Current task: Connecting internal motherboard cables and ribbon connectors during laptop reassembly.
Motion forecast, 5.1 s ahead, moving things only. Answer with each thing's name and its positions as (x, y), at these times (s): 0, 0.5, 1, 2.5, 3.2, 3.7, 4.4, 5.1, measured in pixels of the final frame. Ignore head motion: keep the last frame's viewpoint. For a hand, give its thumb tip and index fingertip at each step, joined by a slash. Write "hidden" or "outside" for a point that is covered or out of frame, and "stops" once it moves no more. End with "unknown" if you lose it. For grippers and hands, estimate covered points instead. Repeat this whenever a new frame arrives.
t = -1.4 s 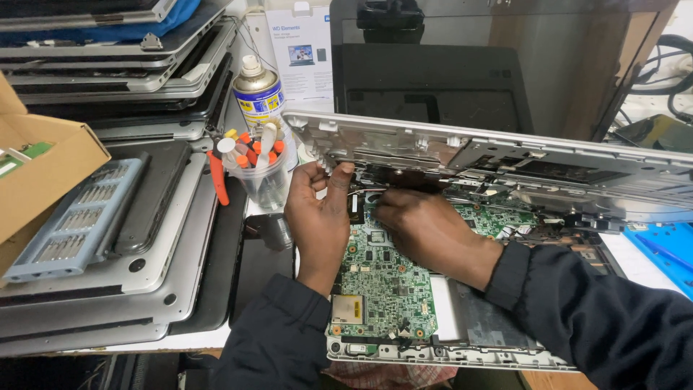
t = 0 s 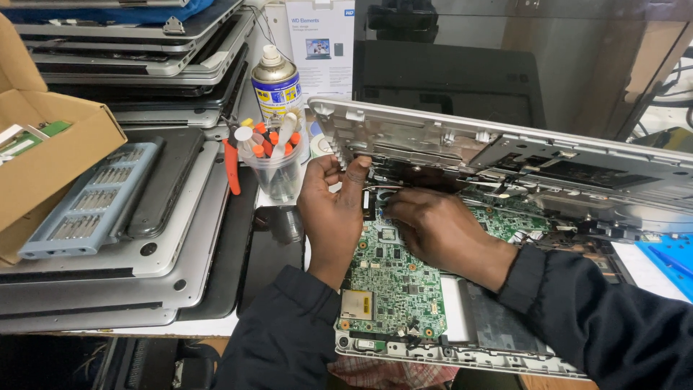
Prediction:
right hand: (402, 223)/(391, 223) (402, 222)/(387, 220) (402, 212)/(380, 197) (400, 223)/(390, 224) (405, 218)/(397, 217) (407, 215)/(394, 213) (397, 224)/(390, 218) (388, 218)/(380, 217)

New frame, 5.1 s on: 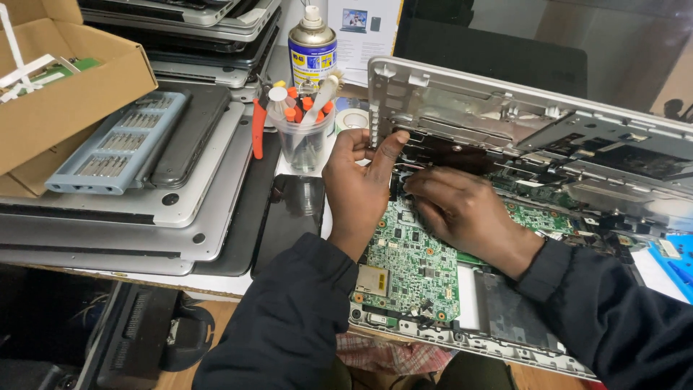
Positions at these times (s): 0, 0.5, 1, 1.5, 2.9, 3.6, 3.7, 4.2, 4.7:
right hand: (415, 198)/(407, 196) (414, 200)/(403, 197) (415, 200)/(409, 197) (413, 197)/(408, 182) (418, 200)/(398, 169) (415, 201)/(401, 183) (415, 198)/(401, 184) (417, 195)/(401, 167) (420, 193)/(399, 171)

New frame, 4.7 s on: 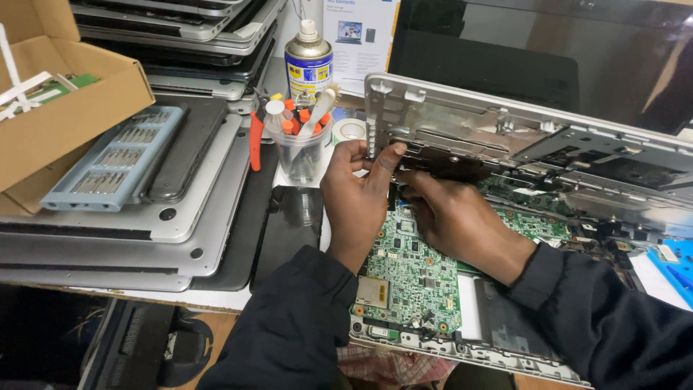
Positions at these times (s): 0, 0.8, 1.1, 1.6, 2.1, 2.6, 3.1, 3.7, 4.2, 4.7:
right hand: (419, 203)/(397, 182) (423, 207)/(409, 205) (424, 208)/(410, 205) (419, 201)/(405, 190) (416, 198)/(401, 192) (416, 204)/(406, 203) (414, 205)/(406, 200) (413, 207)/(406, 202) (416, 202)/(402, 193) (415, 205)/(403, 191)

